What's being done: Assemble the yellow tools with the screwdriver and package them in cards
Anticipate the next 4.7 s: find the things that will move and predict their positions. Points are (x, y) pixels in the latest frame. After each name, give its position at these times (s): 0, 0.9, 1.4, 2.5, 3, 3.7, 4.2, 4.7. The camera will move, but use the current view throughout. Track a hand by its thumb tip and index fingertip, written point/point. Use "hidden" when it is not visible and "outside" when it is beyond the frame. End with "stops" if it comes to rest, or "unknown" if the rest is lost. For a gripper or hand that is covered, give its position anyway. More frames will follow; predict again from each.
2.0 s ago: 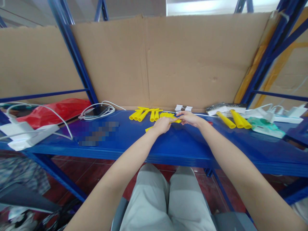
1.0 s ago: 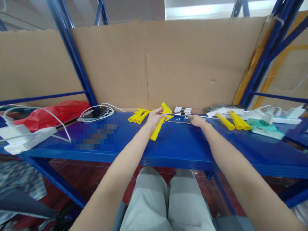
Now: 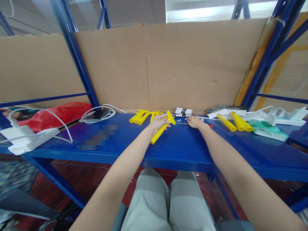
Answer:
right hand: (188, 120)/(185, 121) (190, 121)/(188, 121) (189, 122)/(189, 122) (174, 117)/(175, 120) (175, 118)/(174, 120) (173, 118)/(174, 119) stops

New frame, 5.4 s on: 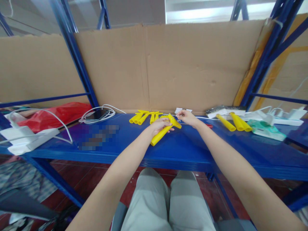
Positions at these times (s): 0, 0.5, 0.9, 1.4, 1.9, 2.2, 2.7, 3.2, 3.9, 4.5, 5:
red-handled screwdriver: (208, 126) (208, 126) (195, 126) (195, 125) (194, 119) (194, 105) (202, 103) (194, 116) stops
right hand: (177, 117)/(177, 117) (195, 126)/(197, 125) (195, 128)/(197, 128) (195, 128)/(195, 128) (195, 123)/(196, 124) (199, 108)/(199, 108) (206, 109)/(206, 106) (200, 117)/(200, 116) (200, 120)/(199, 118) stops

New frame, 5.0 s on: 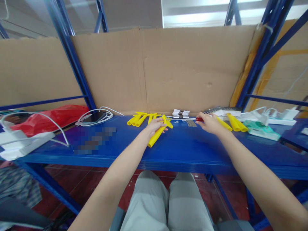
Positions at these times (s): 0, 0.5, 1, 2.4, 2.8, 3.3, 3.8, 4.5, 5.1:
yellow plastic scraper: (160, 131) (159, 131) (155, 130) stops
red-handled screwdriver: (190, 119) (189, 117) (186, 120) (182, 121) stops
left hand: (167, 125)/(167, 120) (165, 125)/(165, 120) (162, 122)/(162, 116) (159, 122)/(160, 115) stops
right hand: (197, 121)/(196, 120) (197, 118)/(195, 118) (192, 122)/(192, 123) (189, 126)/(188, 123) (188, 126)/(188, 126) (188, 125)/(188, 125) stops

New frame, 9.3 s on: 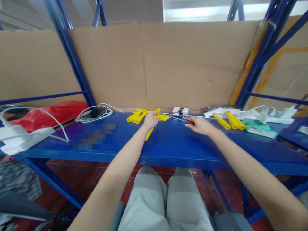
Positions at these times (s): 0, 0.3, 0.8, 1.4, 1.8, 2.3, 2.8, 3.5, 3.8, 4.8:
yellow plastic scraper: (153, 126) (153, 127) (153, 127) (153, 127) (153, 127) (156, 127) (159, 128) stops
red-handled screwdriver: (182, 120) (183, 119) (183, 120) (183, 120) (183, 121) (189, 122) (193, 126) stops
left hand: (159, 118)/(160, 113) (159, 118)/(160, 113) (160, 119)/(160, 114) (160, 119)/(160, 115) (160, 119)/(161, 115) (161, 122)/(163, 115) (163, 126)/(167, 118) (166, 126)/(164, 121) (164, 125)/(163, 120) (156, 116)/(158, 114)
right hand: (187, 124)/(188, 124) (188, 124)/(189, 122) (188, 124)/(189, 123) (188, 125)/(190, 125) (188, 125)/(190, 125) (194, 125)/(196, 125) (198, 129)/(198, 128) (202, 127)/(200, 128) (202, 126)/(199, 127) (197, 122)/(194, 119)

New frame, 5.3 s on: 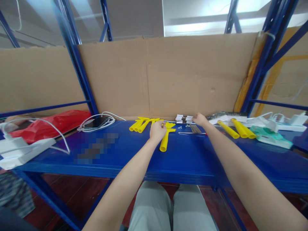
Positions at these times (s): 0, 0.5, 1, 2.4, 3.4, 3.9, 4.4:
black and white packaging card: (190, 118) (187, 118) (188, 118) (184, 114) (175, 114) (175, 114) (179, 113)
left hand: (163, 127)/(166, 124) (166, 127)/(168, 125) (166, 127)/(168, 124) (168, 118)/(166, 115) (165, 119)/(163, 119) (163, 123)/(161, 121) (171, 135)/(166, 136)
right hand: (192, 119)/(193, 116) (189, 119)/(185, 116) (194, 117)/(190, 115) (195, 115)/(192, 114) (182, 117)/(183, 117) (182, 116)/(183, 118) (185, 115)/(185, 115)

